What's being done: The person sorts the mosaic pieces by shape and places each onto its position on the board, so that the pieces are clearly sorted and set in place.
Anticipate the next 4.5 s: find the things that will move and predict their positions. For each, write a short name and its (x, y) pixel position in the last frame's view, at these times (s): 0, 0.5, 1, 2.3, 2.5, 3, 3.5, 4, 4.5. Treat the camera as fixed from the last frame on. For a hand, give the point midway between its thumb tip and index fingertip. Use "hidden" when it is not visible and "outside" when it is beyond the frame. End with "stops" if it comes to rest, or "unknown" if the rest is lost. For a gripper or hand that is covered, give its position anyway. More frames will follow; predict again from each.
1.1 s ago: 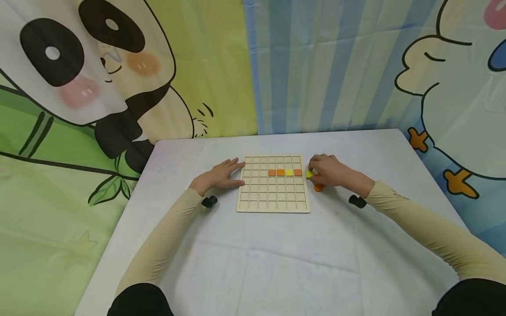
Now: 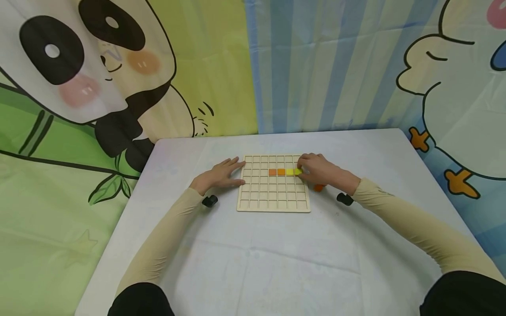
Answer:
yellow square tile: (297, 172) (294, 172) (290, 171) (274, 172) (272, 172) (265, 172) stops
right hand: (297, 174) (294, 174) (289, 174) (274, 173) (271, 172) (264, 172) (263, 172) (263, 172) (267, 171)

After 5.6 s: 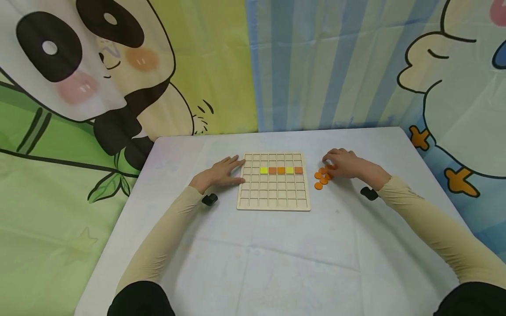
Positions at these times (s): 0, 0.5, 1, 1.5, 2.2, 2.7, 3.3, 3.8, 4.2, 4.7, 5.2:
orange square tile: (329, 167) (329, 167) (328, 165) (324, 164) (315, 164) (309, 164) (304, 164) (297, 163) (292, 165) (283, 165) (275, 165)
right hand: (324, 168) (325, 169) (324, 167) (321, 166) (311, 169) (305, 168) (301, 169) (293, 169) (289, 169) (281, 169) (273, 169)

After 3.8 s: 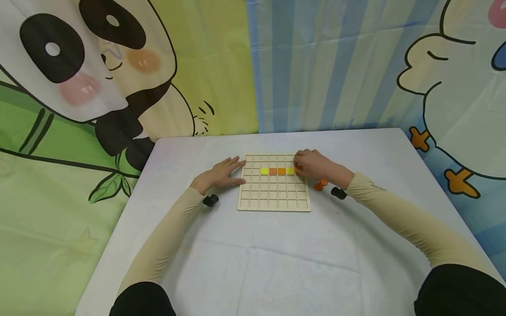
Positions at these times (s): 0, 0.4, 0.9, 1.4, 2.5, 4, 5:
orange square tile: (297, 164) (292, 165) (283, 166) (276, 166) (264, 167) (259, 170) (256, 170)
right hand: (294, 170) (289, 169) (281, 170) (274, 170) (261, 170) (255, 170) (253, 172)

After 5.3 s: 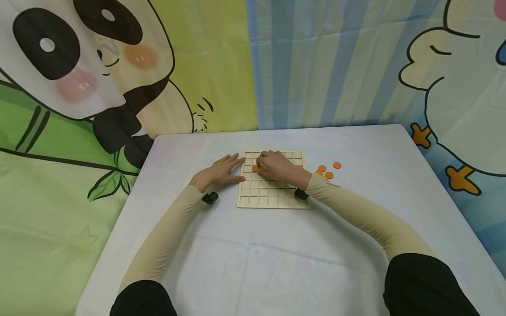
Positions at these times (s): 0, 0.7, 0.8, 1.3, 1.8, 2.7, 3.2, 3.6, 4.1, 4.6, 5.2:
orange round tile: (337, 165) (337, 165) (337, 165) (337, 165) (337, 165) (337, 166) (337, 166) (337, 165) (335, 165) (332, 165) (325, 167)
right hand: (255, 170) (274, 172) (278, 172) (297, 172) (313, 170) (335, 165) (336, 166) (336, 166) (334, 166) (331, 165) (325, 167)

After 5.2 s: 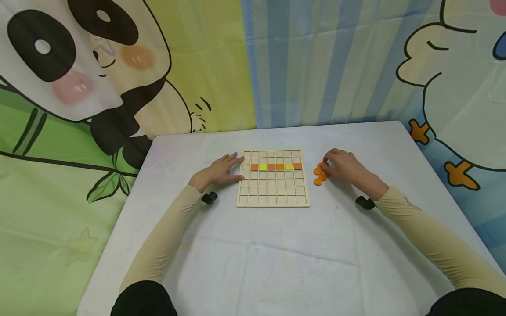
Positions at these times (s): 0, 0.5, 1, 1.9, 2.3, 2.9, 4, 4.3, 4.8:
orange round tile: (323, 165) (314, 168) (309, 171) (302, 172) (301, 172) stops
right hand: (323, 165) (313, 168) (307, 171) (301, 173) (298, 174) (297, 174) (297, 174) (301, 175) (309, 173)

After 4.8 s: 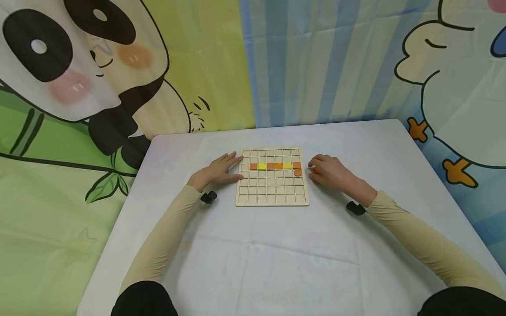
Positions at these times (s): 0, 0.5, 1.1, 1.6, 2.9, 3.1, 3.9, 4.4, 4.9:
orange round tile: hidden hidden (328, 172) (327, 171) (317, 170) (314, 170) (303, 172) (298, 172) (292, 173)
right hand: (308, 172) (319, 168) (328, 173) (328, 172) (317, 171) (314, 171) (303, 173) (297, 173) (290, 175)

